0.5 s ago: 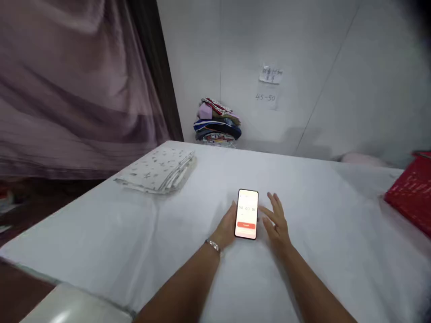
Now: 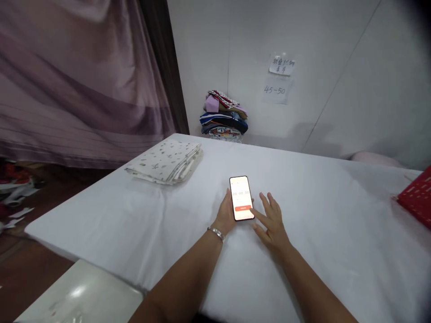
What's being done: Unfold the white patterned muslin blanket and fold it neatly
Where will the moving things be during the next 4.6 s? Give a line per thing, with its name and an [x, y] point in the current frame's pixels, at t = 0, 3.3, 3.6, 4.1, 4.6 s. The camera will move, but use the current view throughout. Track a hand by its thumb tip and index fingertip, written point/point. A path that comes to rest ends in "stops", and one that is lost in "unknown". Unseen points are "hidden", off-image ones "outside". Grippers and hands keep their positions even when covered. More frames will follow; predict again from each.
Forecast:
smartphone: [241, 198] [102, 210] [90, 217] stops
left hand: [230, 189]/[246, 190] [120, 190]/[117, 190] [162, 189]/[163, 171] [170, 179]/[172, 170] [170, 182]/[172, 170]

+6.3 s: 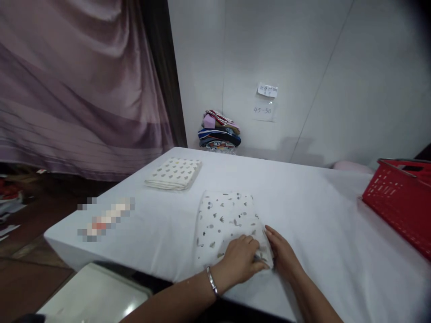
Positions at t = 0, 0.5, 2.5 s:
white muslin blanket with small mixed prints: [228, 226] [213, 228] [264, 206]
left hand: [262, 263]/[261, 253] [159, 202]/[165, 200] [233, 121]/[228, 118]
right hand: [267, 230]/[264, 224] [263, 239]/[262, 229] [343, 156]/[343, 150]

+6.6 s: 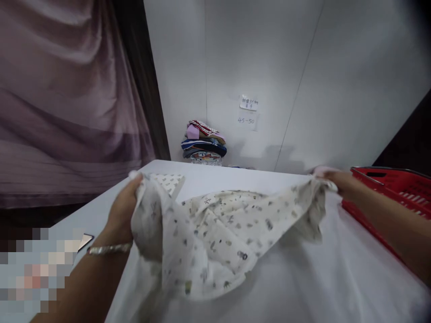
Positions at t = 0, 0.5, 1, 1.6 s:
white muslin blanket with small mixed prints: [226, 231] [227, 215] [238, 228] [248, 254]
right hand: [316, 186]/[319, 193] [280, 194]/[279, 193] unknown

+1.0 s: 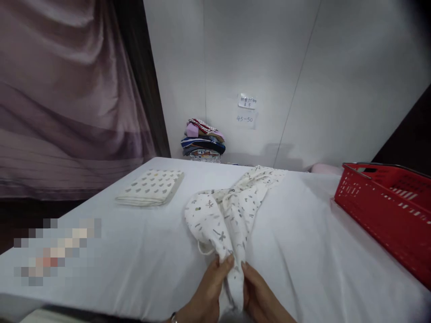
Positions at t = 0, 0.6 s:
white muslin blanket with small mixed prints: [231, 215] [239, 238]
left hand: [233, 253]/[237, 249] [224, 288]/[217, 285]

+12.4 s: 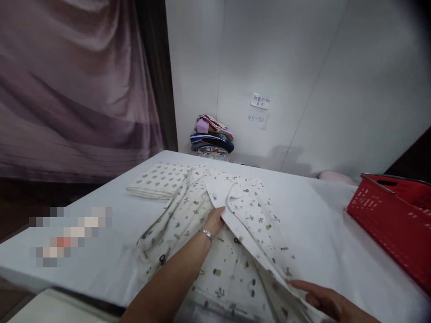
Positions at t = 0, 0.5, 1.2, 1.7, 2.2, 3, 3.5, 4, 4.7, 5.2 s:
white muslin blanket with small mixed prints: [219, 238] [218, 238] [212, 222] [211, 229] [218, 233] [224, 227] [224, 232] [226, 231] [226, 231] [221, 231]
left hand: [227, 208]/[226, 205] [222, 207]/[220, 203] [216, 189]/[216, 189] [238, 229]/[240, 229] [239, 232]/[242, 232] [248, 236]/[253, 230] [247, 242]/[252, 234] [246, 243]/[252, 232] [250, 245]/[254, 231] [250, 247]/[258, 238]

